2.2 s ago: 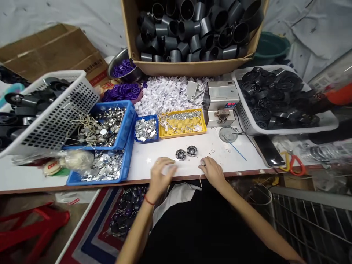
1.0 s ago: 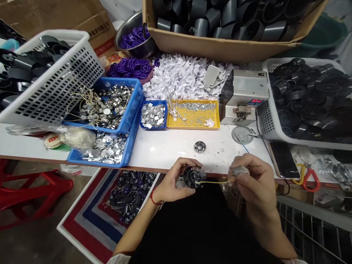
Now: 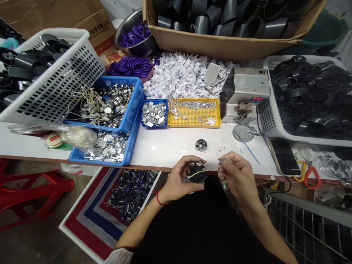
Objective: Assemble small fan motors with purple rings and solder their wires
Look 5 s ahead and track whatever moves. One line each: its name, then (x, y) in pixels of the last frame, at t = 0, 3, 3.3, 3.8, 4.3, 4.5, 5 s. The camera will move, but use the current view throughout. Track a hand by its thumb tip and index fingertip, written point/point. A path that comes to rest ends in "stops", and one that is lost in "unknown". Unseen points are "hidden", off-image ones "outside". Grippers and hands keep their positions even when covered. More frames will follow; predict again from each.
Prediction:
black round fan housing: (196, 172) (201, 169) (203, 172) (203, 178) (205, 177) (204, 175) (186, 155)
small silver motor with wires: (223, 163) (202, 169) (202, 172) (203, 178) (205, 176) (203, 175) hidden
left hand: (205, 189)/(200, 161) (203, 183)/(200, 152) (207, 180)/(205, 160) (212, 190)/(206, 165) (212, 191)/(209, 163) (210, 189)/(207, 163) (196, 163)/(190, 149)
right hand: (223, 161)/(221, 162) (203, 170)/(197, 159) (200, 172)/(197, 161) (201, 177)/(198, 170) (202, 175)/(199, 168) (200, 174)/(199, 170) (201, 153)/(207, 141)

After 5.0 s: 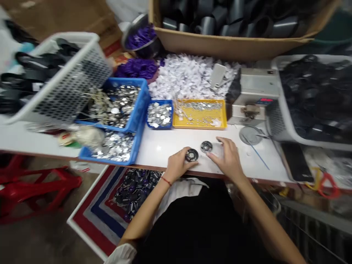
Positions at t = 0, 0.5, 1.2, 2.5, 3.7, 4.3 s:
small silver motor with wires: hidden hidden (91, 102) hidden (232, 151) (229, 149)
left hand: (201, 164)/(195, 150) (96, 124)/(100, 123) (93, 108)/(95, 100) (208, 172)/(212, 169) (206, 154)/(201, 144) (203, 152)/(200, 147)
right hand: (207, 155)/(213, 142) (202, 158)/(208, 142) (207, 155)/(209, 148) (207, 173)/(207, 167) (236, 148)/(225, 151) (232, 145)/(221, 150)

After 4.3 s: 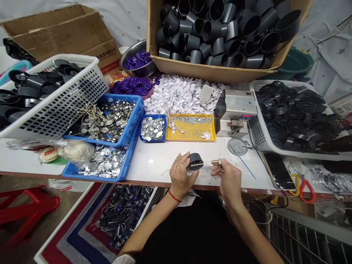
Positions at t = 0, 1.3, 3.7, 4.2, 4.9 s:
black round fan housing: (195, 161) (205, 173) (196, 158) stops
small silver motor with wires: (219, 162) (204, 172) hidden hidden hidden
orange electric screwdriver: (344, 133) (344, 133) hidden (222, 104) (230, 132)
left hand: (196, 166)/(192, 162) (207, 183)/(204, 165) (199, 162)/(194, 150) stops
right hand: (221, 158)/(212, 163) (202, 174)/(200, 171) unknown

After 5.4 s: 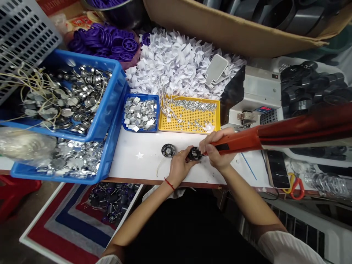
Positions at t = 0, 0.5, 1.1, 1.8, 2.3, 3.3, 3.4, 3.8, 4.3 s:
black round fan housing: (169, 150) (169, 150) (183, 154) (182, 153) (183, 152) (183, 153) (178, 156) (178, 159) (177, 164)
black round fan housing: (194, 154) (208, 159) (208, 159) (208, 159) (208, 159) (208, 159) (208, 159) (206, 165) (195, 167)
orange electric screwdriver: (239, 142) (224, 94) (208, 94) (210, 93) (229, 129) outside stops
left hand: (198, 159)/(193, 146) (193, 161)/(179, 141) (184, 159)/(180, 147) (188, 156)/(178, 146) (190, 157)/(179, 146) (181, 150)/(185, 145) (178, 151)/(182, 151) (181, 156)/(176, 150) (176, 150)/(167, 134)
right hand: (202, 147)/(213, 142) (198, 93)/(206, 95) (183, 96)/(191, 102) (186, 92)/(195, 98) (195, 136)/(207, 133) (234, 167)/(245, 129) (209, 166)/(222, 144) (205, 171)/(202, 158) (207, 170)/(205, 153)

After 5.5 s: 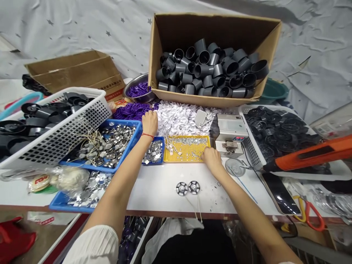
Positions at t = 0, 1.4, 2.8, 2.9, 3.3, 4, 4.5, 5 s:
black round fan housing: (182, 188) (182, 188) (182, 188) (182, 188) (181, 189) (182, 197) (188, 220) (189, 218)
white plastic fan blade: (203, 155) (214, 178) (197, 183) stops
white plastic fan blade: hidden hidden (185, 210) (186, 214) (184, 187) (185, 194) (192, 215) (190, 213)
left hand: (153, 117)/(157, 116) (196, 192)/(192, 180) (187, 215)/(188, 195) (186, 221)/(187, 197) (186, 195)/(177, 175) (186, 200)/(184, 182) (206, 246)/(198, 191) (200, 219)/(196, 197)
right hand: (207, 153)/(207, 152) (219, 181)/(214, 180) (187, 211)/(184, 205) (188, 217)/(185, 213) (186, 189)/(182, 184) (184, 195)/(185, 178) (193, 220)/(186, 202) (188, 219)/(186, 206)

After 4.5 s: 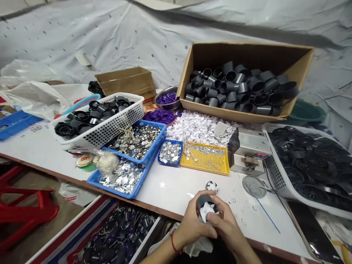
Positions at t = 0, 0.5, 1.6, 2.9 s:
black round fan housing: (206, 208) (204, 209) (223, 188) (210, 172)
black round fan housing: (212, 188) (212, 188) (212, 188) (189, 179)
white plastic fan blade: (207, 211) (204, 211) (225, 186) hidden
left hand: (219, 239)/(213, 192) (214, 217)/(210, 199) (222, 197)/(219, 212) (199, 187)/(186, 171)
right hand: (208, 214)/(201, 200) (203, 213)/(200, 204) (217, 192)/(219, 176) (212, 176)/(207, 159)

